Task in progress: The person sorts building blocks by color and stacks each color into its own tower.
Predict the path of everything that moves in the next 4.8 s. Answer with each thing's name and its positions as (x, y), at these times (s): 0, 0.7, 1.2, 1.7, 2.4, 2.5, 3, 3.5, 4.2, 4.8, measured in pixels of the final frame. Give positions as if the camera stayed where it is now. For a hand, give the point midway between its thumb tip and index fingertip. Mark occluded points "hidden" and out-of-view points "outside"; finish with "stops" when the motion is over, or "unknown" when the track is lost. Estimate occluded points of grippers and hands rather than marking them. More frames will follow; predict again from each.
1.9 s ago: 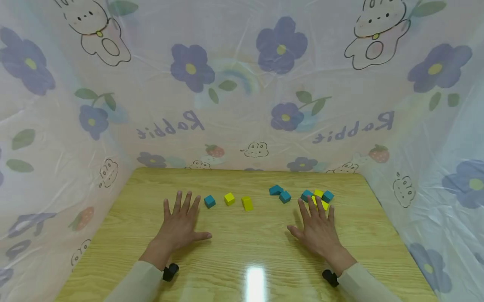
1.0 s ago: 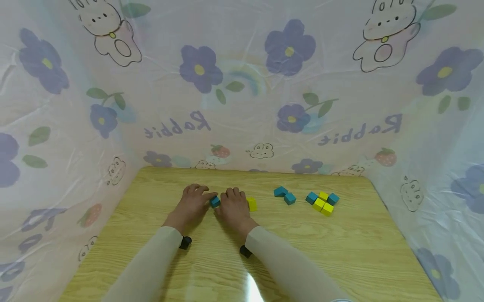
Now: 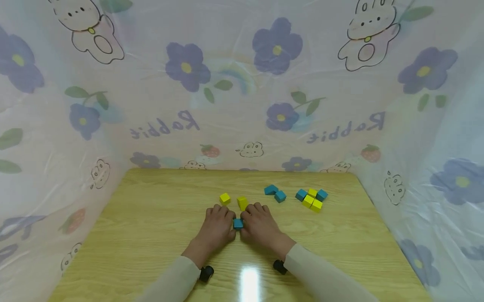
blue cube block: (280, 196) (280, 196) (280, 196) (269, 204) (251, 222) stops
blue cube block: (301, 195) (301, 195) (301, 195) (301, 195) (301, 195) (301, 195) (301, 195) (301, 195) (300, 194) (288, 192)
right hand: (246, 226) (255, 219) (287, 201) (275, 206) (256, 224) (256, 224) (256, 225) (258, 223) (308, 197) (295, 195)

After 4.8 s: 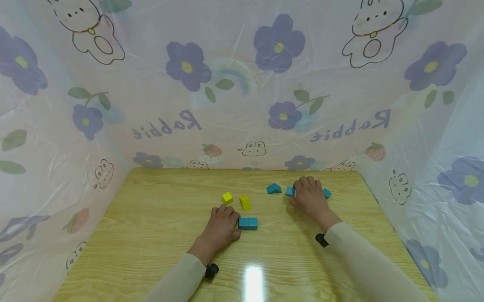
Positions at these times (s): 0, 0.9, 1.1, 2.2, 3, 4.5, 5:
blue cube block: (290, 191) (253, 210) (245, 215) (244, 219) stops
right hand: (298, 194) (259, 211) (252, 216) (249, 220) (251, 216) (333, 197) (331, 191)

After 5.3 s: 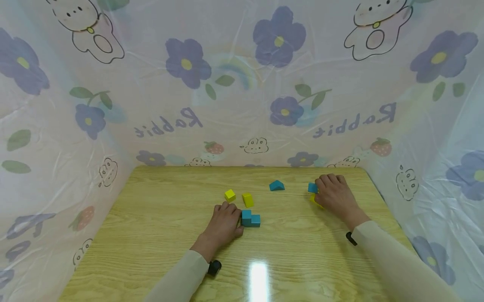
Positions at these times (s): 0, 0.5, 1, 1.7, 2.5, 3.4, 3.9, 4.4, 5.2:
blue cube block: (312, 188) (295, 197) (267, 211) (255, 216) stops
blue triangular block: (277, 185) (277, 185) (277, 185) (277, 185) (277, 185) (276, 186) (272, 186) (264, 190) (249, 212)
right hand: (323, 190) (304, 198) (275, 213) (262, 218) (263, 216) (282, 186) (278, 188) (270, 192) (255, 213)

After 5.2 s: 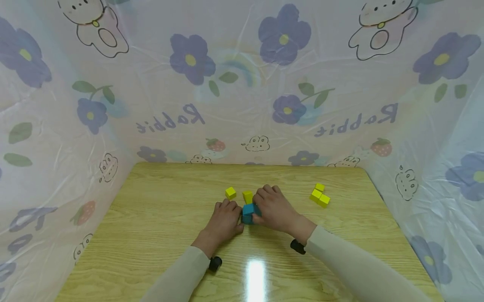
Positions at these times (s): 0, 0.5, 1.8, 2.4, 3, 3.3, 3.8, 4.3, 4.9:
yellow cube block: (231, 193) (231, 193) (231, 193) (231, 193) (231, 193) (231, 193) (230, 192) (243, 182) (276, 225)
left hand: (243, 222) (244, 221) (244, 221) (242, 220) (228, 200) (229, 197) (230, 196) (241, 185) (274, 228)
right hand: (257, 211) (257, 211) (257, 212) (258, 197) (249, 187) (241, 189) (236, 193) (248, 184) (281, 227)

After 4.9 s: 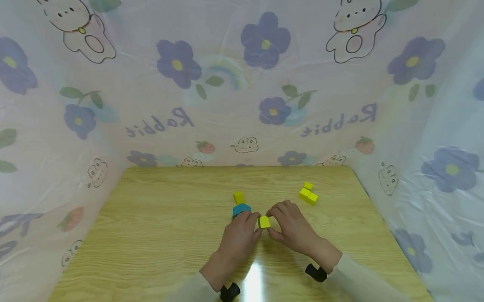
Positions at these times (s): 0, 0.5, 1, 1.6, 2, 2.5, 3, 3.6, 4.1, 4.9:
yellow cube block: (265, 222) (275, 230) stops
yellow cube block: (312, 198) (312, 198) (312, 198) (312, 198) (312, 198) (313, 197) (309, 208) (294, 225) (287, 229) (287, 229)
left hand: (263, 226) (270, 232) stops
right hand: (270, 225) (280, 233) (282, 232) (295, 218) (321, 200) (319, 199) (316, 209) (301, 226) (293, 230) (295, 221)

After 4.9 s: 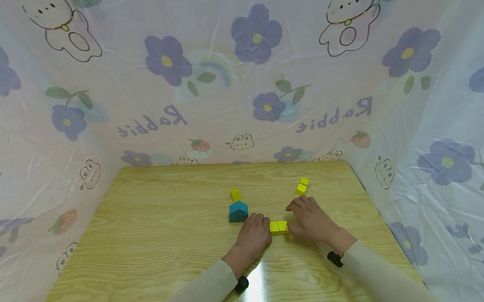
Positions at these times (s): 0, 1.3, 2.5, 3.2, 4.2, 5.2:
yellow cube block: (301, 190) (300, 190) (285, 205) (275, 224) stops
right hand: (291, 218) (309, 193) (292, 207) (281, 223) (303, 188) (305, 186)

